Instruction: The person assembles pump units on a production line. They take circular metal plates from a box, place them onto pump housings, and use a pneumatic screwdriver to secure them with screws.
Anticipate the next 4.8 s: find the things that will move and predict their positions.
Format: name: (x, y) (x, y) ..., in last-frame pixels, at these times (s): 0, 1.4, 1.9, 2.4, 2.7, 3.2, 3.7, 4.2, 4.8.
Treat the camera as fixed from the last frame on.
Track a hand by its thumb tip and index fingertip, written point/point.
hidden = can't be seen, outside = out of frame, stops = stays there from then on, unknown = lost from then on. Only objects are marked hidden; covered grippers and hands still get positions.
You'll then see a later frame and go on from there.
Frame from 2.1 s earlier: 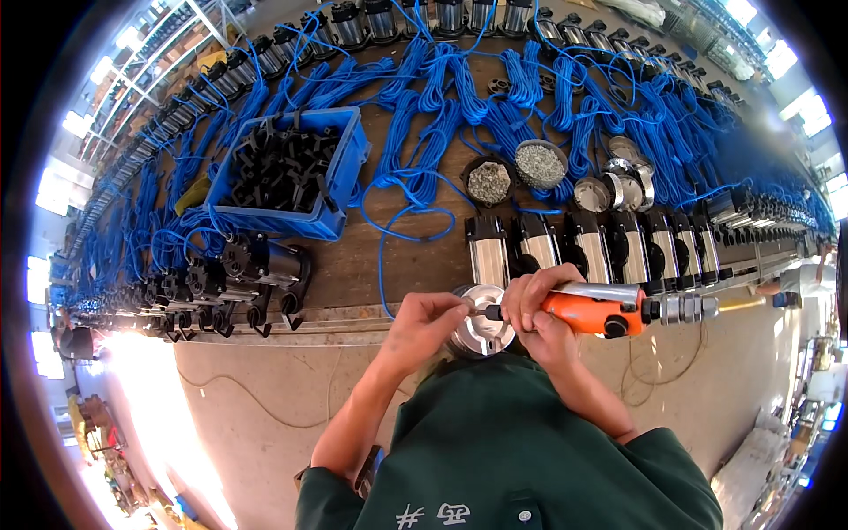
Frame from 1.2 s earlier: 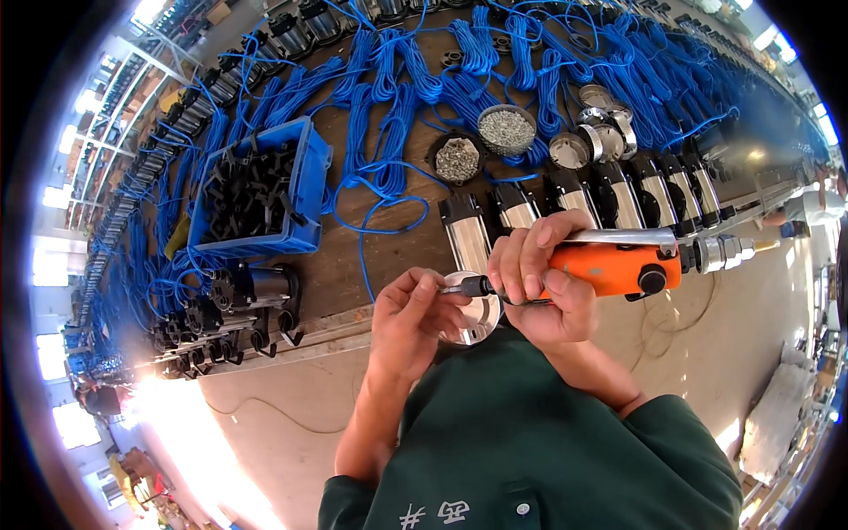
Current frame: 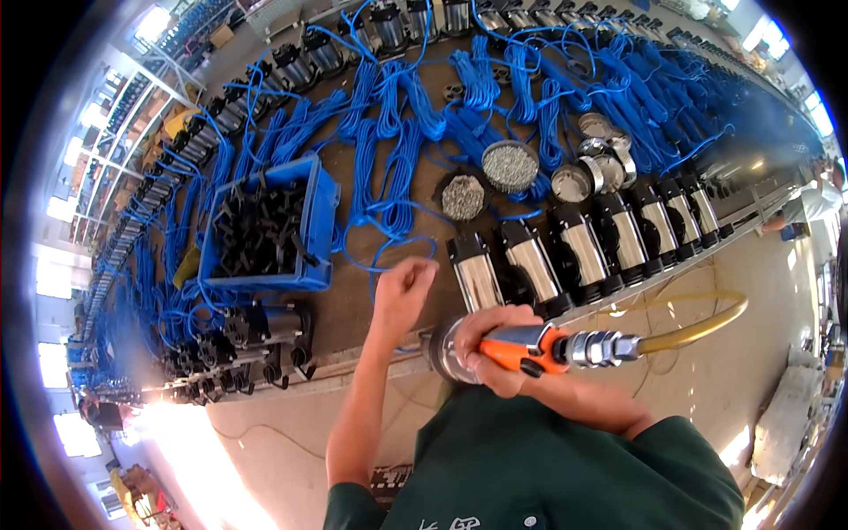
orange pneumatic screwdriver: (527, 350) (663, 324) (637, 376) (599, 368) (587, 375) (581, 375) (646, 343) (613, 230) (608, 230)
steel and black pump with blue cable: (452, 350) (452, 350) (452, 350) (452, 350) (452, 350) (452, 350) (478, 352) (452, 348) (351, 314)
small silver screw: hidden (489, 312) (487, 377) hidden hidden hidden hidden hidden hidden
left hand: (435, 268)/(439, 265) (473, 311)/(489, 305) (474, 373)/(488, 369) (484, 400)/(489, 369) (485, 395)/(490, 369) (486, 399)/(486, 364) (495, 390)/(474, 335) (462, 379)/(455, 326) (357, 381)/(378, 363)
right hand: (472, 354)/(471, 343) (619, 326)/(613, 292) (598, 389)/(592, 364) (548, 374)/(555, 347) (537, 380)/(541, 355) (530, 385)/(530, 379) (589, 347)/(586, 317) (598, 230)/(596, 235) (350, 313)/(356, 280)

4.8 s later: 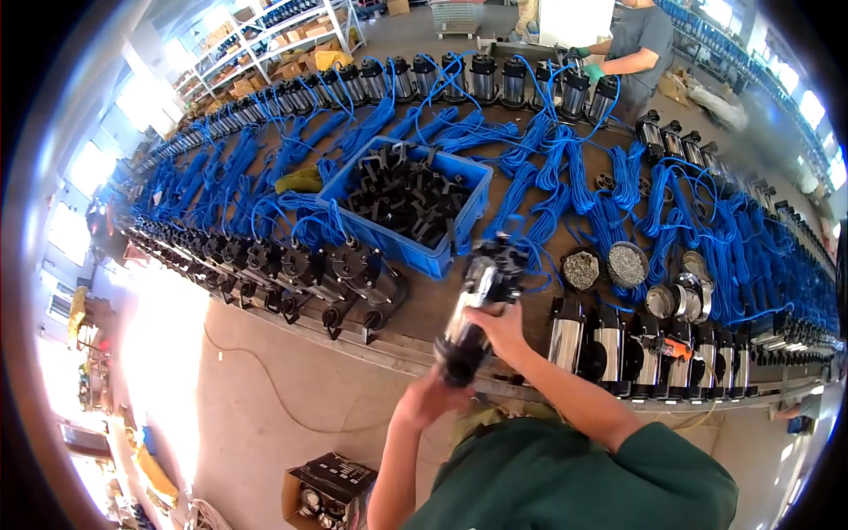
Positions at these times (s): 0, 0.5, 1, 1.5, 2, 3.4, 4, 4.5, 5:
steel and black pump with blue cable: (480, 311) (457, 303) (474, 297) stops
steel and black pump with blue cable: (567, 342) (562, 337) (531, 384) (568, 402) (584, 396) (596, 399) stops
black circular cover plate: hidden hidden (588, 348) (588, 348) (588, 336) (609, 390) (601, 390) (590, 393) (590, 393)
left hand: (445, 370)/(460, 365) (472, 342)/(461, 349) (490, 337)/(515, 350) (509, 372)/(513, 380) (574, 358)/(568, 336) (598, 416)/(601, 377) (599, 417)/(596, 375) (577, 271)/(578, 265) (617, 261)/(619, 258)
right hand: (472, 310)/(487, 287) (537, 385)/(553, 352) (565, 405)/(572, 387) (618, 388)/(613, 386) (617, 387)/(617, 385) (618, 392)/(622, 379) (617, 390)/(622, 378) (653, 347)/(644, 353) (659, 335)/(652, 343)

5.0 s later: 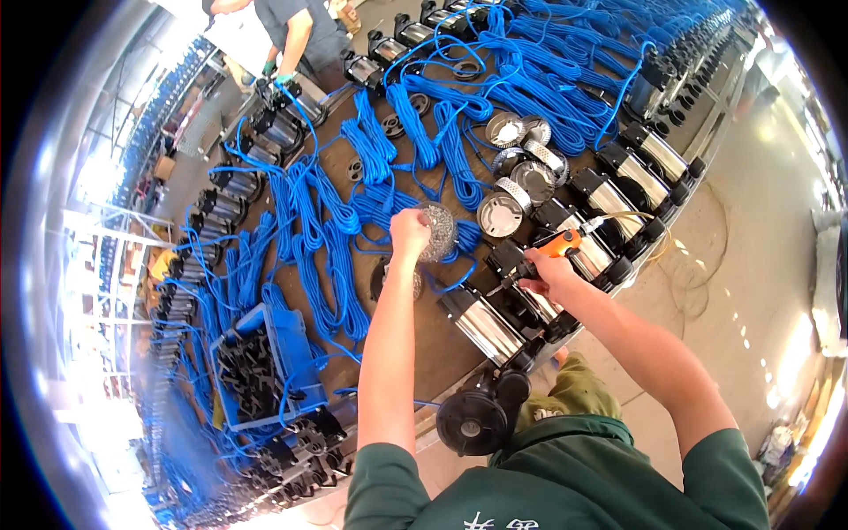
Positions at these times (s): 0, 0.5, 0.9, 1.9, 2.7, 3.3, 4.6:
orange pneumatic screwdriver: (556, 246) (615, 238) (700, 290) (681, 379) (602, 375) (584, 381) (524, 452)
handful of small silver screws: hidden (403, 240) (412, 234) (380, 244) (381, 365) (391, 472) (446, 421)
left hand: (427, 228)/(426, 222) (387, 231)/(403, 232) (399, 224)/(411, 226) (364, 236)/(370, 234) outside (375, 471)/(381, 457) (432, 416)/(447, 424)
right hand: (528, 251)/(532, 261) (595, 240)/(576, 235) (653, 294)/(667, 243) (618, 397)/(627, 352) (575, 404)/(553, 364) (547, 405)/(533, 370) (477, 450)/(476, 428)

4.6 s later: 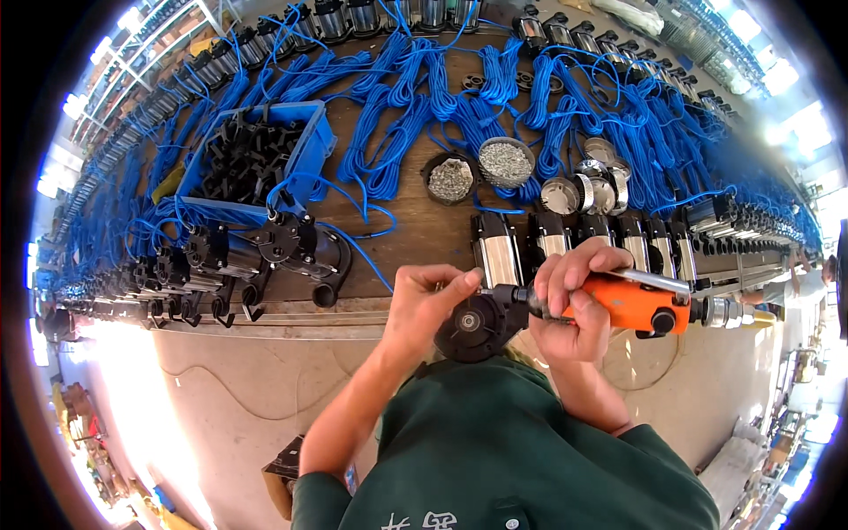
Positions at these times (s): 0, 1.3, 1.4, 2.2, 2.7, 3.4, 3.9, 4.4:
orange pneumatic screwdriver: (629, 302) (540, 272) (541, 272) (563, 334) (556, 322) (563, 338) (525, 368) (506, 369)
handful of small silver screws: (480, 289) hidden hidden (434, 338) (439, 356) (462, 359) hidden hidden
left hand: (475, 274)/(472, 295) (444, 329)/(436, 332) (444, 329)/(436, 332) (407, 345)/(414, 334) (423, 350)/(439, 355) (451, 357)/(463, 348) (445, 356)/(451, 343) (423, 344)/(433, 349)
right hand: (574, 293)/(599, 263) (489, 279)/(493, 255) (490, 279)/(493, 255) (501, 336)/(515, 300) (506, 336)/(509, 297) (516, 347)/(522, 318) (472, 367)/(470, 353) (465, 371)/(454, 354)

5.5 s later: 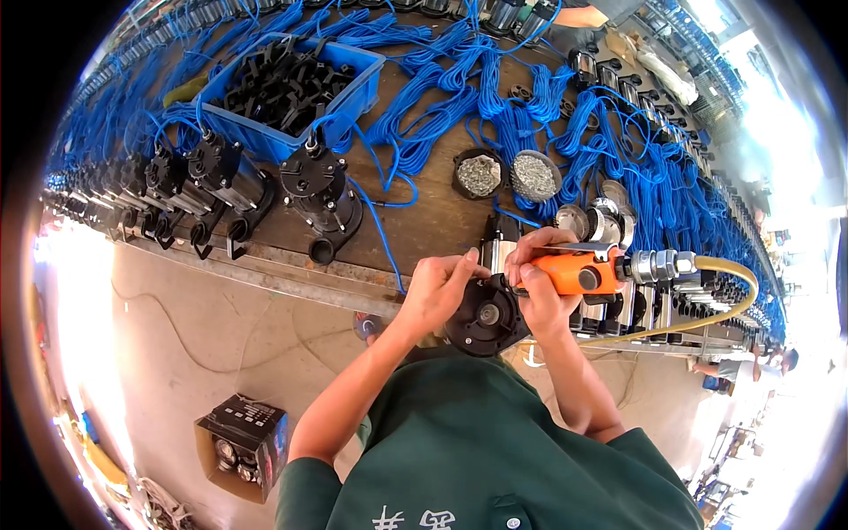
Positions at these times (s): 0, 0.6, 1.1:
orange pneumatic screwdriver: (572, 272) (596, 293) (638, 316)
left hand: (472, 255)/(479, 276) (418, 269)/(431, 265) (475, 282)/(479, 290)
right hand: (525, 269)/(534, 243) (536, 283)/(547, 248) (586, 306)/(611, 273)

